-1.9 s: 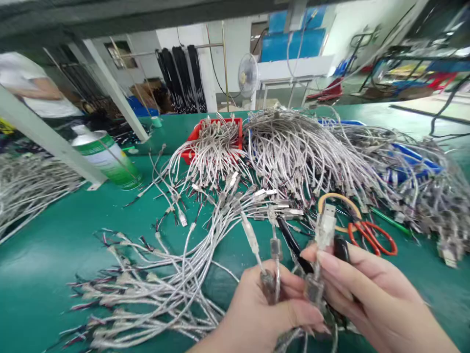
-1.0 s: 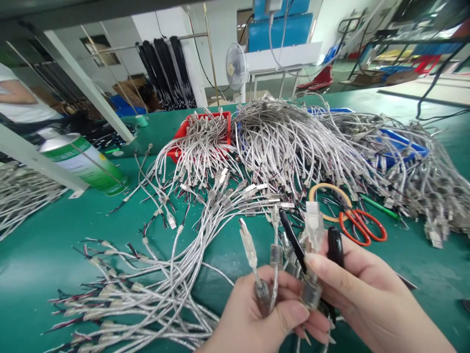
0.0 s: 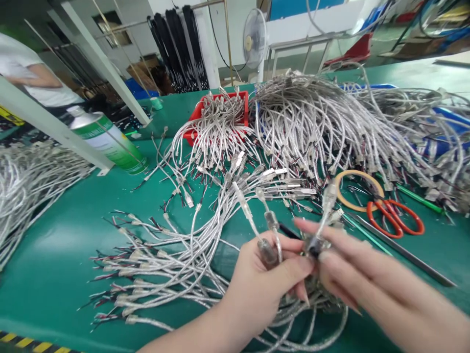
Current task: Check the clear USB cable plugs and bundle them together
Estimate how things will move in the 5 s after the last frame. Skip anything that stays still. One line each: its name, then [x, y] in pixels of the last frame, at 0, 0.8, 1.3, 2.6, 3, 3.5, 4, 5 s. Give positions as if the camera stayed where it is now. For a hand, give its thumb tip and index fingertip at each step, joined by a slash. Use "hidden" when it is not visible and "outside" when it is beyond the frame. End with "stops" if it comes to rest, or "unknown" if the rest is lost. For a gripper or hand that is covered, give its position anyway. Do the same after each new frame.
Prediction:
bunch of clear USB cables: [295, 267] [302, 271] [296, 269] [304, 270] [303, 270] [301, 272] [305, 276] [306, 270]
black-handled cutters: [312, 247] [330, 244] hidden hidden [321, 239] [320, 238] [327, 235] [354, 226]
left hand: [320, 258]/[303, 250] [320, 262]/[305, 256] [322, 254]/[304, 248] [326, 266]/[309, 255] [324, 262]/[303, 257] [327, 268]/[307, 255] [345, 284]/[308, 261] [338, 279]/[317, 254]
right hand: [320, 253]/[298, 227] [337, 227]/[308, 225] unknown

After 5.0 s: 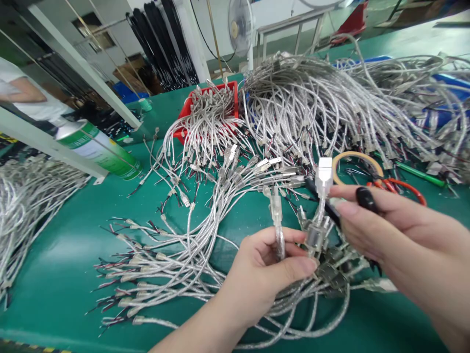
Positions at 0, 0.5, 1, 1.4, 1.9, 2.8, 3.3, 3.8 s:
bunch of clear USB cables: [301, 261] [310, 259] [338, 267] [321, 262] [316, 268] [327, 267] stops
black-handled cutters: [349, 211] [352, 215] [356, 221] [360, 226] [340, 233] [347, 232] [341, 234] [343, 234]
left hand: [332, 267]/[312, 243] [317, 256]/[344, 263] [381, 311]/[389, 320] [310, 246]/[322, 259] [348, 283]/[335, 274] [353, 294]/[316, 266] [372, 324]/[312, 272] [359, 295]/[336, 278]

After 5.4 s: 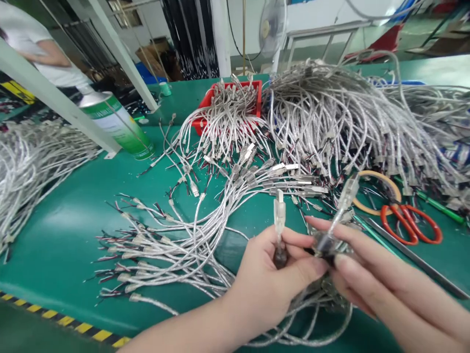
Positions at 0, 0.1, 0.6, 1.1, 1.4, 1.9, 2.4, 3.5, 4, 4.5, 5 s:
bunch of clear USB cables: [304, 267] [305, 268] [315, 270] [309, 269] [312, 271] [321, 277] [310, 271] [322, 271] [327, 275] [329, 275] [309, 270]
black-handled cutters: [327, 255] [325, 252] [337, 244] [334, 246] [338, 241] [361, 239] [340, 238] [357, 234] [363, 239] [373, 241] [326, 251]
left hand: [348, 272]/[310, 249] [356, 280]/[312, 252] [359, 281]/[328, 265] [341, 261]/[322, 253] [332, 256]/[324, 263] [337, 262]/[334, 274] [337, 258]/[327, 263] [341, 264]/[342, 249] [371, 306]/[335, 267] [363, 290]/[336, 280] [331, 253]/[312, 264]
right hand: [342, 258]/[321, 228] [330, 267]/[312, 233] [337, 253]/[318, 251] [339, 254]/[319, 234] [344, 247]/[320, 245] [358, 233]/[331, 230] [342, 232]/[317, 226] [349, 218]/[328, 219] [353, 225]/[328, 217] [358, 226]/[344, 222] [338, 248]/[316, 221]

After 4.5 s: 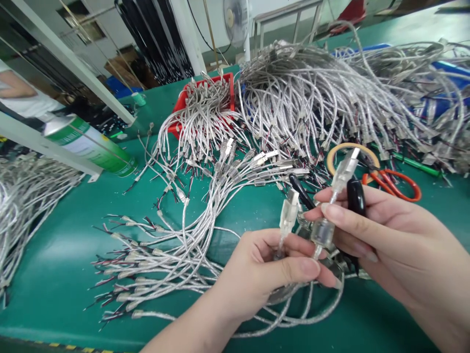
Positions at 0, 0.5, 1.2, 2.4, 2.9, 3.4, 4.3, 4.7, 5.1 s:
bunch of clear USB cables: [305, 257] [290, 255] [298, 257] [301, 258] [302, 261] [298, 248] [306, 254] [307, 255] [307, 258]
black-handled cutters: [339, 216] [306, 233] [308, 221] hidden hidden [360, 201] [320, 232] [327, 231] [327, 231]
left hand: [332, 266]/[314, 260] [304, 235]/[291, 249] [322, 247]/[300, 263] [352, 288]/[302, 257] [364, 297]/[302, 263] [304, 232]/[296, 228] [324, 255]/[286, 251] [313, 240]/[304, 243] [309, 233]/[303, 245]
right hand: [321, 205]/[315, 202] [313, 229]/[295, 205] [310, 217]/[312, 245] unknown

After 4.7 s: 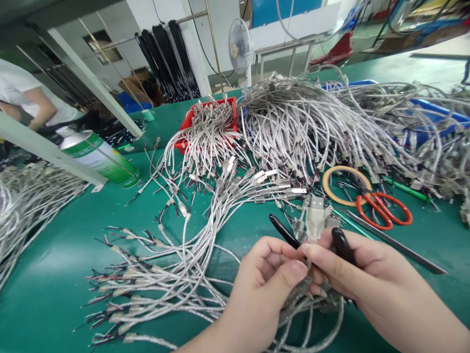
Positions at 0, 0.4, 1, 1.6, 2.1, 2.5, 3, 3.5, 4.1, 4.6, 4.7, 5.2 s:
bunch of clear USB cables: [305, 277] [305, 280] [310, 279] [311, 279] [291, 268] [291, 272] [296, 270] [295, 266] [292, 266] [295, 269] [297, 269] [302, 271]
black-handled cutters: [323, 253] [323, 253] [326, 251] [337, 239] [312, 238] [297, 256] [305, 242] [318, 234] [300, 247] [294, 247] [296, 245] [326, 237]
left hand: [310, 262]/[302, 265] [306, 254]/[302, 267] [308, 262]/[313, 268] [332, 291]/[317, 267] [302, 260]/[287, 247] [299, 268]/[294, 260] [301, 265]/[297, 260] [294, 255]/[293, 261] [303, 259]/[295, 254] [295, 264]/[298, 263] [298, 267]/[303, 267] [306, 260]/[300, 260]
right hand: [304, 247]/[311, 269] [302, 247]/[318, 272] [308, 237]/[323, 261] [317, 221]/[336, 250] [314, 232]/[299, 225] [302, 268]/[284, 240] [307, 247]/[304, 262] [318, 228]/[299, 226] [301, 246]/[284, 234] [298, 249]/[290, 244] [298, 242]/[297, 254] [317, 220]/[332, 245]

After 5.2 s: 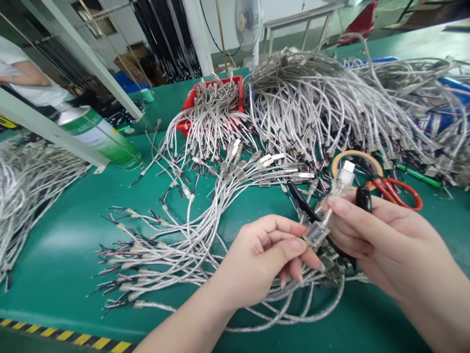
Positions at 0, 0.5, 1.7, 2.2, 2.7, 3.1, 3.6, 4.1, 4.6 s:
bunch of clear USB cables: [310, 247] [299, 245] [314, 246] [315, 248] [320, 255] [312, 245] [290, 239] [289, 241] [289, 237]
black-handled cutters: [338, 216] [302, 233] hidden [336, 226] [345, 226] [340, 207] [445, 213] hidden hidden
long dark metal blade: [404, 230] [404, 230] [404, 230] [404, 230] [404, 230] [404, 230] [404, 230] [410, 214] [393, 224]
left hand: [316, 237]/[308, 237] [305, 239]/[304, 239] [320, 243]/[318, 240] [315, 241]/[331, 256] [315, 248]/[329, 263] [317, 241]/[321, 243] [309, 232]/[299, 228] [311, 239]/[299, 229] [308, 240]/[293, 230]
right hand: [331, 198]/[343, 224] [307, 227]/[290, 211] unknown

